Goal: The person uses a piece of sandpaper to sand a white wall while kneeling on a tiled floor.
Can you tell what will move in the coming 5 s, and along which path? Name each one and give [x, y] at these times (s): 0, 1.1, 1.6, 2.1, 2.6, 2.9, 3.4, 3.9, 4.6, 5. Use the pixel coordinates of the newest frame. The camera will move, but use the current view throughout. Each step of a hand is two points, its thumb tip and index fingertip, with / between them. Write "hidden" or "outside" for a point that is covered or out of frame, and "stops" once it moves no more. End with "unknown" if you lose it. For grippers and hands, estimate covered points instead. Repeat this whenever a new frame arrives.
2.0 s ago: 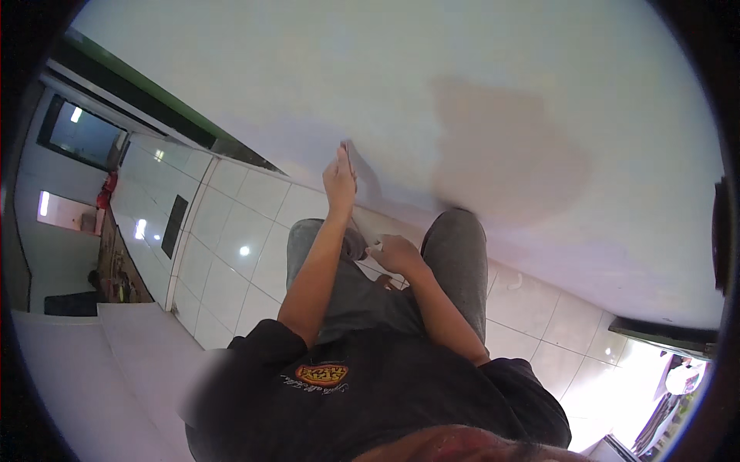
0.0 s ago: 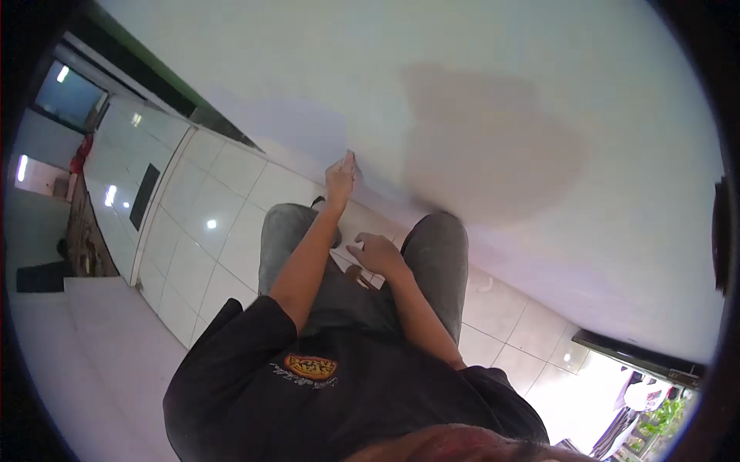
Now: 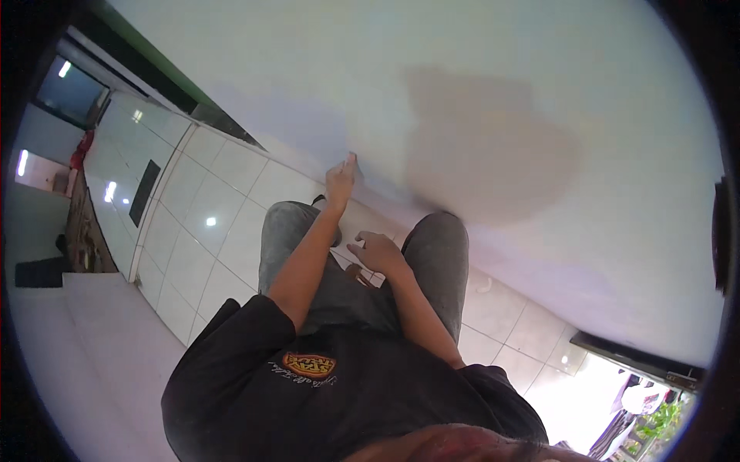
small folded piece of sandpaper: [353, 159] [362, 165] [371, 201] [380, 202] [385, 148] [396, 101] [423, 86] [402, 105] [378, 156] [385, 155]
left hand: [351, 156]/[349, 180] [357, 161]/[356, 188] [366, 199]/[377, 206] [380, 202]/[388, 208] [347, 179]/[348, 188] [345, 182]/[347, 190] [346, 182]/[347, 192] [354, 184]/[354, 192] [359, 184]/[358, 191] [368, 184]/[367, 189]
right hand: [349, 247]/[360, 239] [351, 245]/[362, 239] [366, 218]/[376, 194] [378, 213]/[377, 191] [398, 158]/[384, 141] [408, 133]/[383, 110] [422, 122]/[409, 99] [405, 131]/[391, 115] [392, 160]/[377, 147] [397, 162]/[383, 149]

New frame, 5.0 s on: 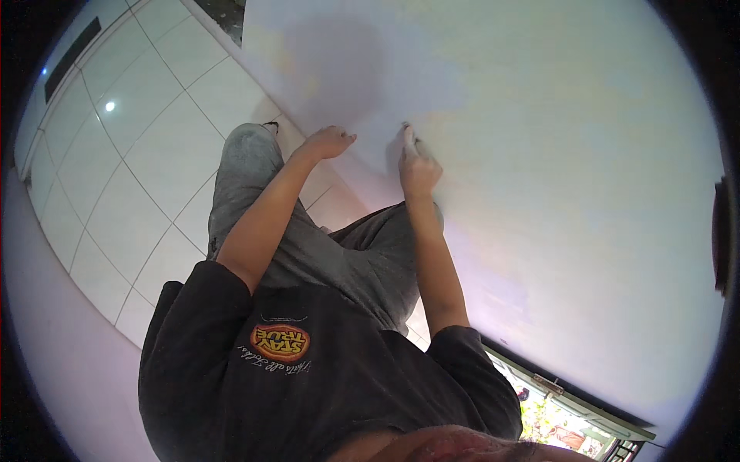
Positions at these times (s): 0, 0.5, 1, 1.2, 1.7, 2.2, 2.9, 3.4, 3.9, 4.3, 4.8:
small folded piece of sandpaper: [407, 128] [400, 130] [407, 132] [441, 108] [417, 111] [423, 119] [389, 174] [370, 168] [343, 143] [421, 91] [407, 82]
left hand: [349, 136]/[338, 137] [347, 132]/[334, 134] [350, 134]/[338, 133] [339, 134]/[328, 135] [334, 135]/[324, 136] [337, 133]/[325, 134] [359, 164]/[352, 165] [368, 163]/[373, 168] [346, 141]/[348, 156] [417, 87]/[404, 115] [405, 82]/[383, 109]
right hand: [414, 139]/[410, 122] [412, 143]/[404, 125] [419, 145]/[417, 123] [445, 127]/[444, 104] [431, 126]/[424, 105] [432, 133]/[425, 110] [386, 178]/[394, 175] [369, 180]/[376, 173] [379, 179]/[380, 171] [375, 187]/[374, 181] [375, 192]/[372, 186]

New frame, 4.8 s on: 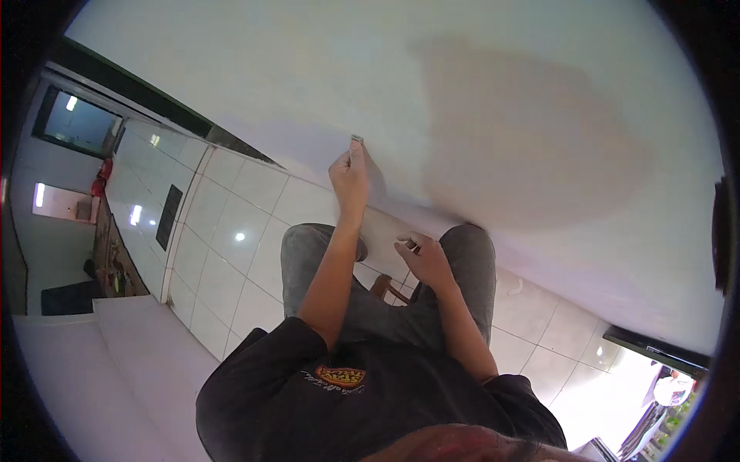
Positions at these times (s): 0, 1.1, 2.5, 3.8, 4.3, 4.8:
small folded piece of sandpaper: [357, 142] [357, 138] [358, 159] [364, 159] [359, 128] [355, 123]

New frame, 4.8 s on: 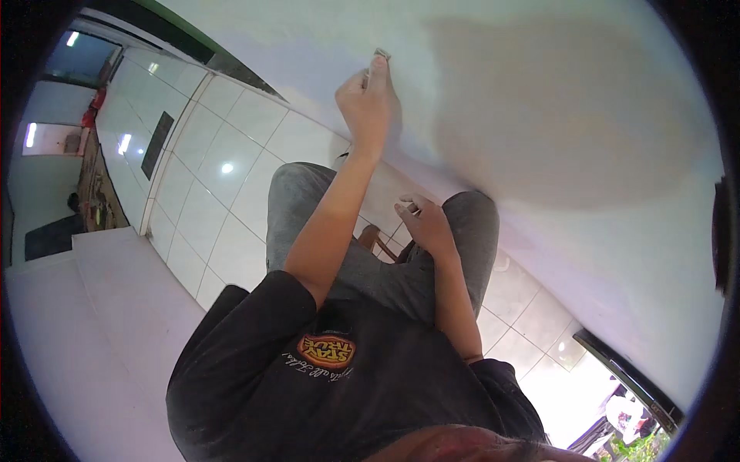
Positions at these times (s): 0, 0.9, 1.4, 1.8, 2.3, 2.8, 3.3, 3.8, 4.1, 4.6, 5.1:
small folded piece of sandpaper: [380, 59] [373, 68] [377, 95] [380, 86] [377, 93] [376, 83] [371, 54] [364, 51] [369, 62] [368, 55] [401, 152]
left hand: [381, 67]/[375, 105] [369, 73]/[369, 110] [376, 95]/[377, 129] [377, 85]/[369, 120] [376, 87]/[368, 121] [376, 79]/[370, 113] [369, 64]/[363, 102] [363, 60]/[357, 96] [367, 62]/[362, 98] [368, 62]/[365, 99] [393, 152]/[394, 176]

